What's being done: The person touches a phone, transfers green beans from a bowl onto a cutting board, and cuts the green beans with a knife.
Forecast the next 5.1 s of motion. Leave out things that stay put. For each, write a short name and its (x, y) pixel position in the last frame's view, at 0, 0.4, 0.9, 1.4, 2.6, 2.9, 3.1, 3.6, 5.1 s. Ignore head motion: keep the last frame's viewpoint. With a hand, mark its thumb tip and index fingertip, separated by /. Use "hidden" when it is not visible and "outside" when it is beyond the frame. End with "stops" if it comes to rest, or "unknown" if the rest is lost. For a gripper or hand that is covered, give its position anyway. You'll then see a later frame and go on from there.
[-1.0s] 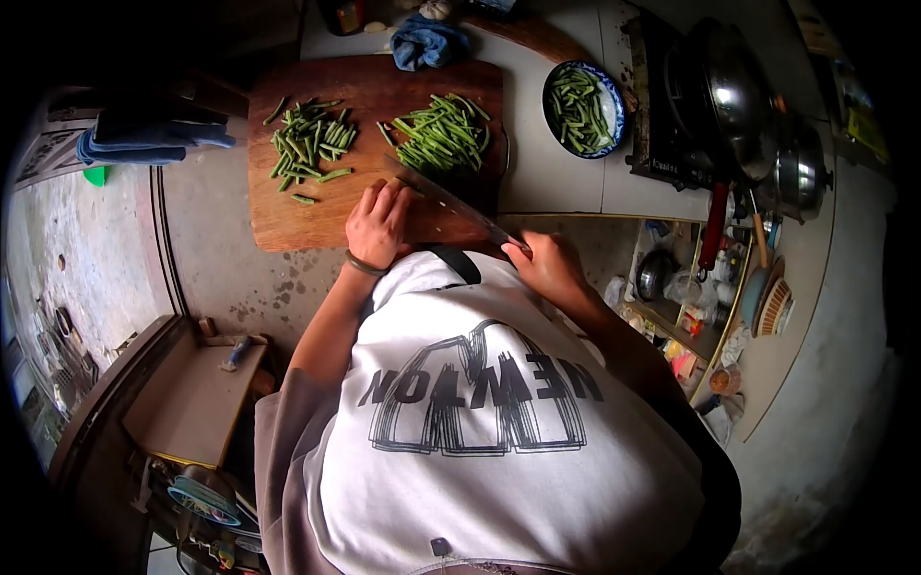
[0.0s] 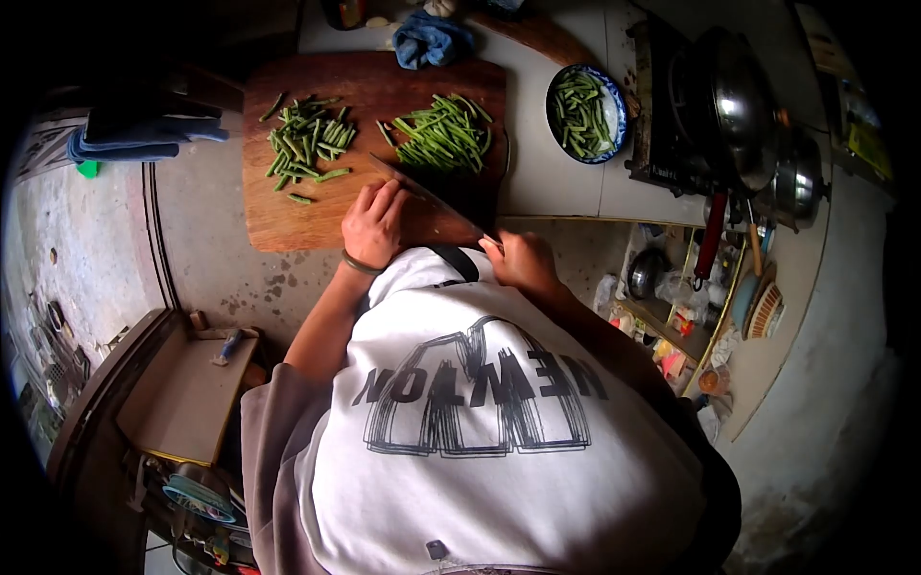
kitchen knife: (439, 203) (454, 207) (444, 203) (456, 218) (449, 206) (438, 201) (451, 203) (450, 188) (446, 209)
green bean piece: (332, 174) (332, 174) (332, 174) (332, 173) (410, 195) (412, 197) (411, 198) (410, 197) hidden
left hand: (395, 213)/(404, 188) (394, 214)/(403, 189) (394, 212)/(404, 189) (332, 191)/(335, 168) (396, 211)/(403, 195) (395, 210)/(402, 193) (395, 211)/(402, 195) (397, 205)/(402, 193) (390, 201)/(394, 193)
right hand: (483, 239)/(498, 245) (500, 253)/(515, 257) (480, 249)/(497, 255) (505, 258)/(520, 262) (505, 244)/(521, 247) (487, 236)/(503, 240) (502, 242)/(517, 245) (492, 233)/(506, 236) (498, 251)/(511, 255)

